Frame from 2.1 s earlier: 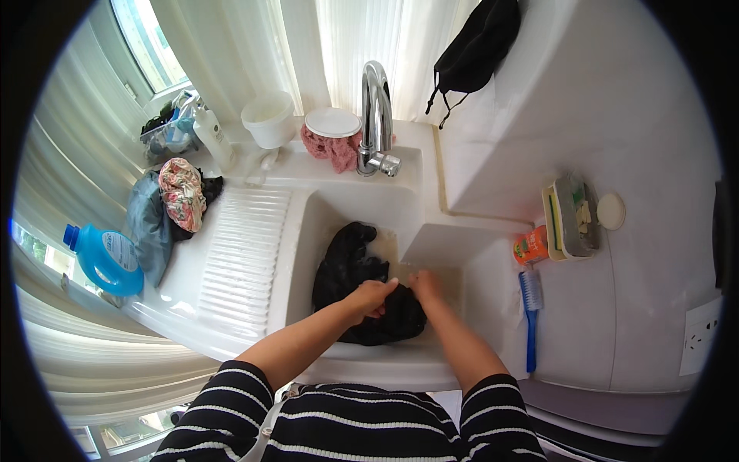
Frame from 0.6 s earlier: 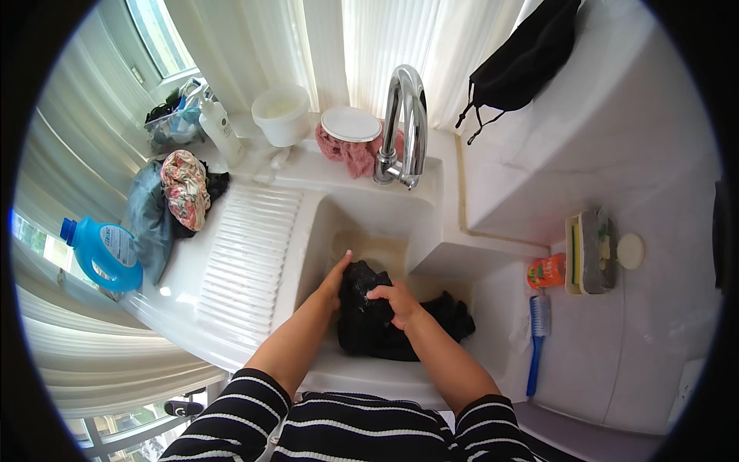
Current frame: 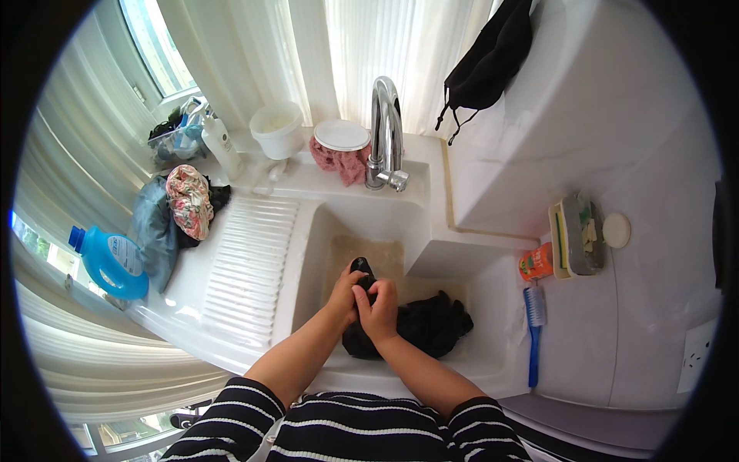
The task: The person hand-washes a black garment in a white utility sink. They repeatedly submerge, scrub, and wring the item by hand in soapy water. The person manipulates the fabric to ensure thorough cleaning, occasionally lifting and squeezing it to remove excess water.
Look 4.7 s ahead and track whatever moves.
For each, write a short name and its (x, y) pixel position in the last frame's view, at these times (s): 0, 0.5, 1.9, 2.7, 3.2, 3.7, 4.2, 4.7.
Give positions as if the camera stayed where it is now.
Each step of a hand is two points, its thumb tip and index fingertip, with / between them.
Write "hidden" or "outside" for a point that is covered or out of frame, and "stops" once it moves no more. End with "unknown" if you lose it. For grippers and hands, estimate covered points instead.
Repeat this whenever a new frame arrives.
black garment: (404, 323) (405, 322) (408, 326) (388, 319) (405, 321) stops
left hand: (362, 268)/(363, 265) (363, 271)/(366, 277) (356, 279)/(363, 289) (352, 283)/(344, 281) (357, 270)/(362, 285) (353, 276)/(362, 285) (357, 275)/(366, 282) (357, 283)/(365, 290)
right hand: (360, 287)/(375, 286) (379, 278)/(383, 284) (346, 306)/(355, 312) (398, 283)/(411, 281) (359, 283)/(369, 288) (350, 287)/(359, 290) (360, 281)/(368, 282) (355, 286)/(361, 296)

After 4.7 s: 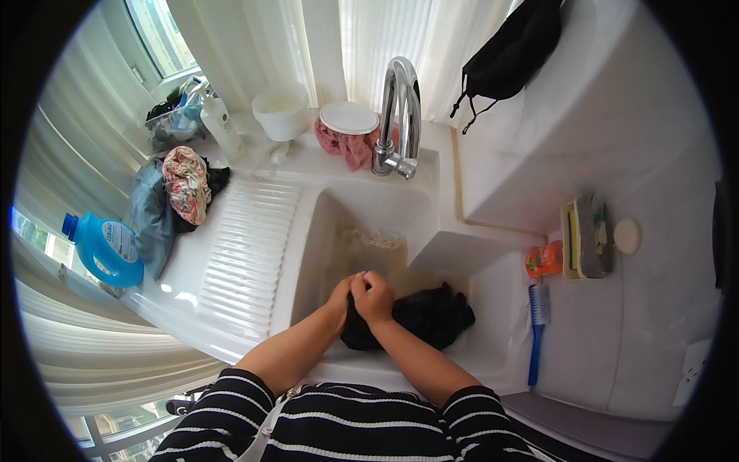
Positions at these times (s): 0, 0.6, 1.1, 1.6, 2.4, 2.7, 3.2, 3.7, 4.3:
black garment: (406, 316) (386, 310) (378, 306) (377, 305) (385, 305) (390, 302) (383, 308) (393, 298) (406, 315)
left hand: (359, 272)/(368, 280) (356, 250)/(362, 260) (356, 273)/(340, 264) (357, 253)/(352, 247) (368, 272)/(359, 271) (377, 269)/(377, 270) (352, 268)/(355, 261) (354, 262)/(360, 257) (341, 260)/(350, 274)
right hand: (357, 275)/(363, 286) (400, 247)/(396, 265) (381, 260)/(393, 255) (371, 277)/(385, 266) (391, 269)/(393, 277) (408, 267)/(402, 258) (384, 286)/(383, 279) (445, 249)/(428, 249) (341, 287)/(350, 296)

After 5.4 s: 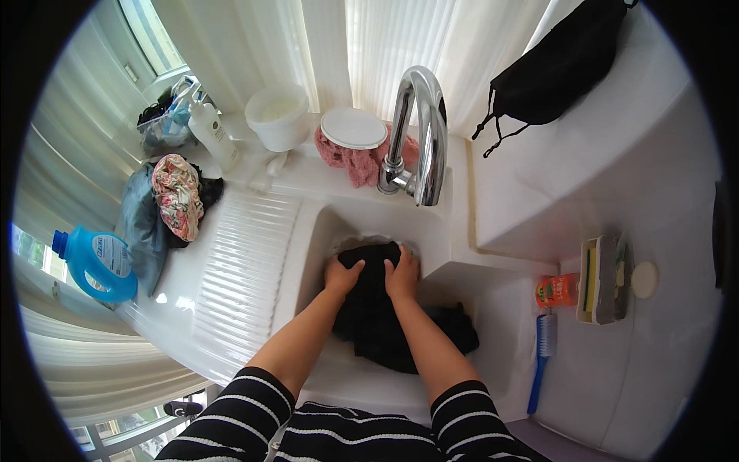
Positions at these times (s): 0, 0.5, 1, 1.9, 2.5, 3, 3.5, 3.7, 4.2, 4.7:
black garment: (381, 312) (383, 310) (412, 343) (411, 344) (411, 339) (406, 345) (388, 335) (379, 319) (382, 333) (380, 317)
left hand: (359, 256)/(341, 258) (355, 259)/(348, 261) (357, 290)/(358, 300) (362, 288)/(375, 297) (371, 284)/(384, 297) (358, 281)/(368, 294) (372, 288)/(372, 280) (334, 259)/(345, 262) (323, 286)/(319, 289) (357, 268)/(334, 266)
right hand: (388, 260)/(402, 247) (380, 257)/(391, 252) (343, 314)/(356, 324) (360, 292)/(370, 304) (383, 274)/(383, 288) (354, 296)/(362, 305) (388, 263)/(396, 277) (352, 321)/(376, 304) (420, 323)/(413, 326) (385, 270)/(395, 268)

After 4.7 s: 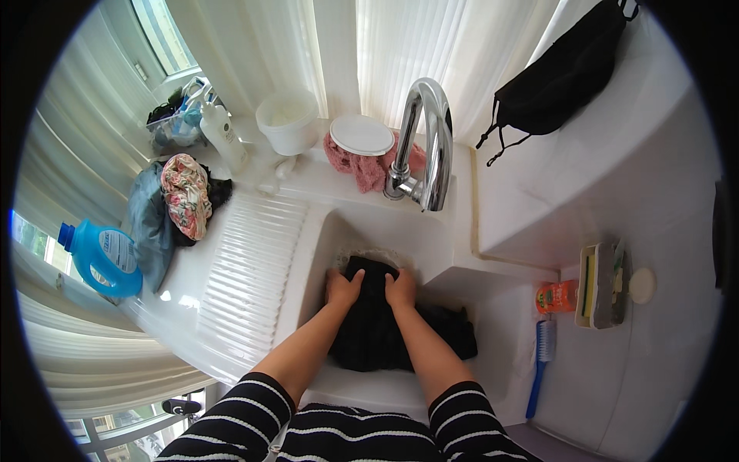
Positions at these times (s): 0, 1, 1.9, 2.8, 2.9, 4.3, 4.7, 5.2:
black garment: (381, 321) (410, 339) (411, 342) (411, 342) (407, 344) (383, 332) (394, 328) (412, 337)
left hand: (360, 272)/(337, 270) (352, 278)/(361, 287) (358, 293)/(363, 309) (367, 301)/(375, 309) (361, 303)/(369, 312) (361, 279)/(344, 273) (349, 255)/(359, 260) (357, 290)/(368, 294)
right hand: (386, 274)/(397, 273) (361, 303)/(369, 306) (358, 320)/(367, 326) (364, 313)/(369, 323) (351, 320)/(358, 330) (379, 277)/(392, 277) (357, 275)/(361, 279) (360, 298)/(367, 304)

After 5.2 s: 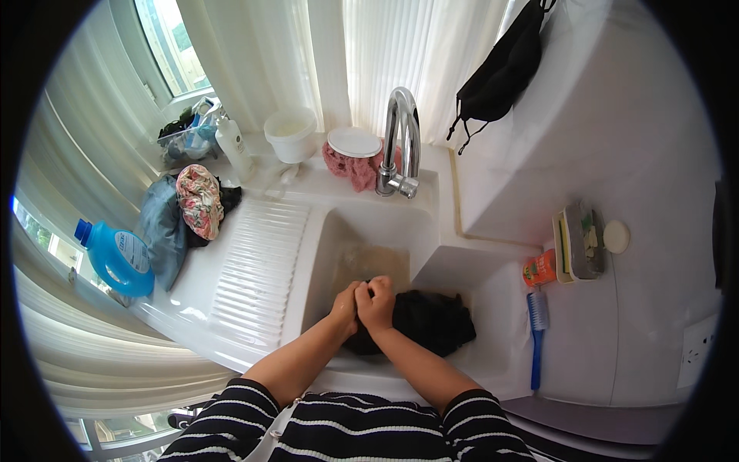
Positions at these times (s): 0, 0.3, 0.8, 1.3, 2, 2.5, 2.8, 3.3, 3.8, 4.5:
black garment: (412, 321) (413, 326) (414, 326) (413, 323) (384, 315) (388, 317) (387, 319) (386, 310) (411, 318) (414, 322)
left hand: (358, 281)/(369, 286) (354, 287)/(366, 297) (368, 286)/(378, 294) (366, 287)/(378, 294) (346, 261)/(352, 257) (316, 283)/(324, 288) (353, 273)/(351, 280) (363, 263)/(353, 261) (352, 283)/(364, 287) (361, 277)/(371, 290)
right hand: (361, 285)/(368, 291) (351, 303)/(360, 310) (368, 288)/(372, 297) (372, 283)/(378, 291) (382, 296)/(392, 286) (451, 292)/(438, 292) (394, 275)/(398, 281) (386, 252)/(389, 259) (347, 289)/(356, 296) (355, 294)/(366, 307)

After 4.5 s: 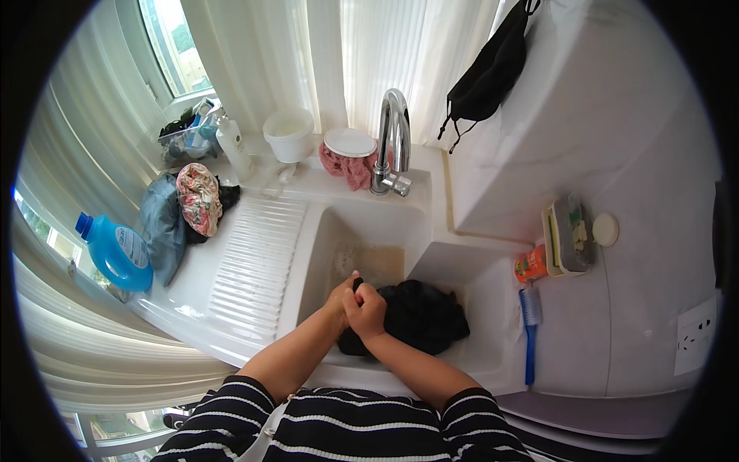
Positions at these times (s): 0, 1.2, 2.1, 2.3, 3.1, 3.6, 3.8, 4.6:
black garment: (408, 316) (400, 311) (385, 300) (389, 308) (400, 306) (411, 314) (409, 314) (385, 312)
left hand: (356, 273)/(366, 286) (345, 268)/(358, 276) (359, 303)/(344, 306) (349, 271)/(336, 257) (337, 265)/(345, 272) (372, 279)/(379, 285) (359, 273)/(368, 282) (359, 271)/(349, 270)
right hand: (350, 288)/(360, 301) (350, 264)/(363, 276) (389, 267)/(389, 263) (367, 285)/(375, 266) (337, 298)/(346, 297) (381, 268)/(386, 278) (360, 282)/(368, 292) (370, 267)/(387, 266)

